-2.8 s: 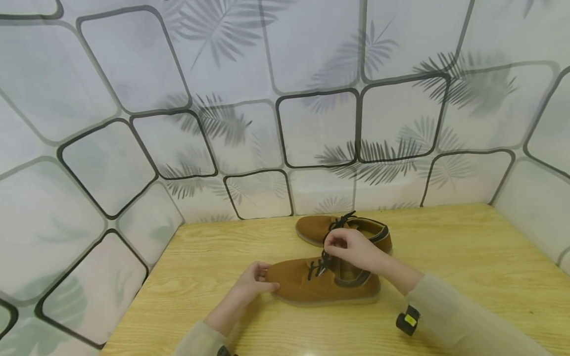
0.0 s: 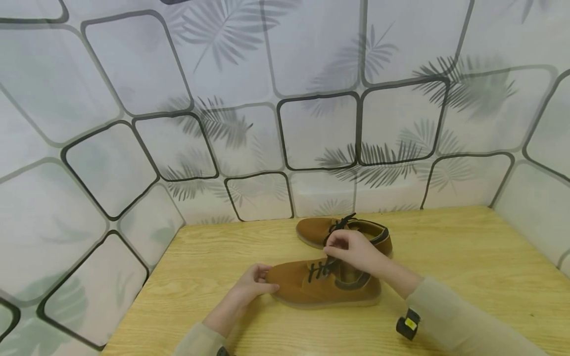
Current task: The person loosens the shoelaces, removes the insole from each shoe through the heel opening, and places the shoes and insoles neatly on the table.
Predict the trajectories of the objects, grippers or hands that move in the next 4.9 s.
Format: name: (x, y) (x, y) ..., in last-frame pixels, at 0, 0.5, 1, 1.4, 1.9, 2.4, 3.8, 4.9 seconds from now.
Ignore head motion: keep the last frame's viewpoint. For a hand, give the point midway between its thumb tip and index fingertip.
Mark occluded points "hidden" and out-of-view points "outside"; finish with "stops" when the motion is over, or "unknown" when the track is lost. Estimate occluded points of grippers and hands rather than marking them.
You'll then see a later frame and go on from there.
right hand: (325, 250) (330, 239) (326, 247) (325, 258) (326, 251) (330, 242) (327, 248) (327, 252)

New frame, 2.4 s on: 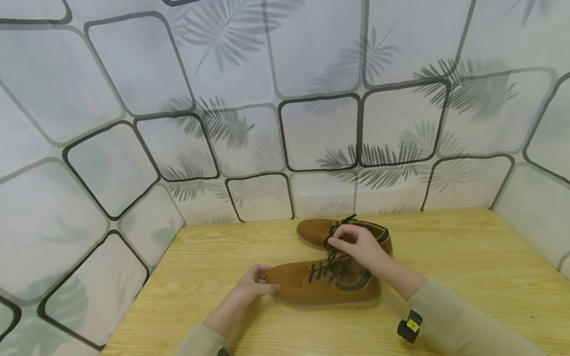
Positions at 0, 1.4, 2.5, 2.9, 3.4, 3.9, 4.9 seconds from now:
black shoelace: (328, 262) (329, 267) (325, 272) (325, 273) (326, 269) stops
right hand: (331, 242) (328, 249) (328, 253) (328, 259) (330, 251) (337, 238) (327, 256)

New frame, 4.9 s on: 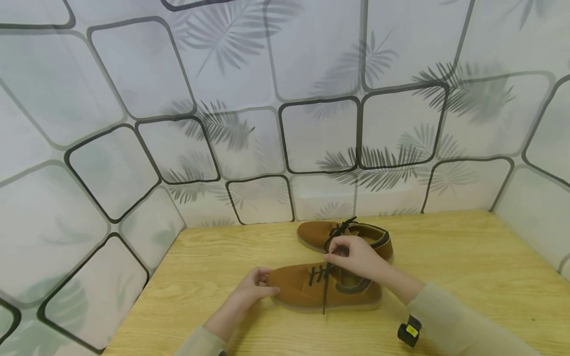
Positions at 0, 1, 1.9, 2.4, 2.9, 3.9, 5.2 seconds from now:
black shoelace: (326, 270) (329, 263) (328, 264) (329, 260) stops
right hand: (328, 258) (338, 240) (331, 244) (337, 236) (338, 229) (329, 239) (335, 230)

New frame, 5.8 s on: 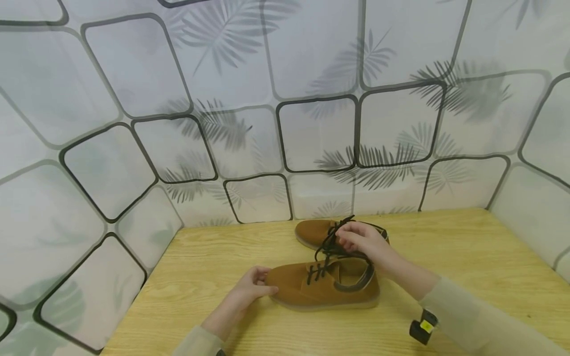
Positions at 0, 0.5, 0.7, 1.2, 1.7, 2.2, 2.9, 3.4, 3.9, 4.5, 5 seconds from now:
right hand: (337, 234) (339, 240) (340, 245) (339, 257) (342, 258) (348, 264) (346, 272) (350, 277) (351, 276) (350, 281) (345, 284)

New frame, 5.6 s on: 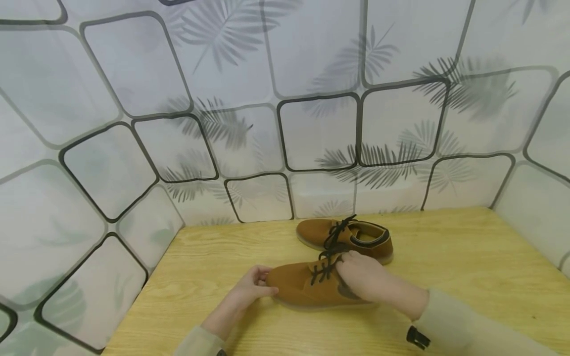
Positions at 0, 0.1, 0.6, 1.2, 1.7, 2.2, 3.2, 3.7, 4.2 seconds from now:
right hand: (342, 280) (342, 278) (345, 279) (338, 272) (337, 267) (338, 259) (360, 259) (364, 260) (368, 261)

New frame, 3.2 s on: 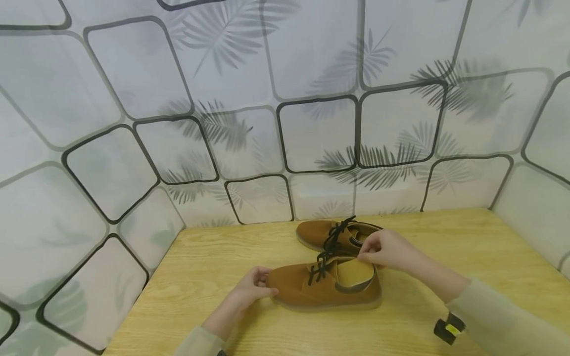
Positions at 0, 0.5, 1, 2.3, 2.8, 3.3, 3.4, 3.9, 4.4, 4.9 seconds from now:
right hand: (359, 260) (363, 261) (367, 262) (365, 266) (364, 269) (363, 269) (363, 269) (365, 275) (367, 275) (368, 269)

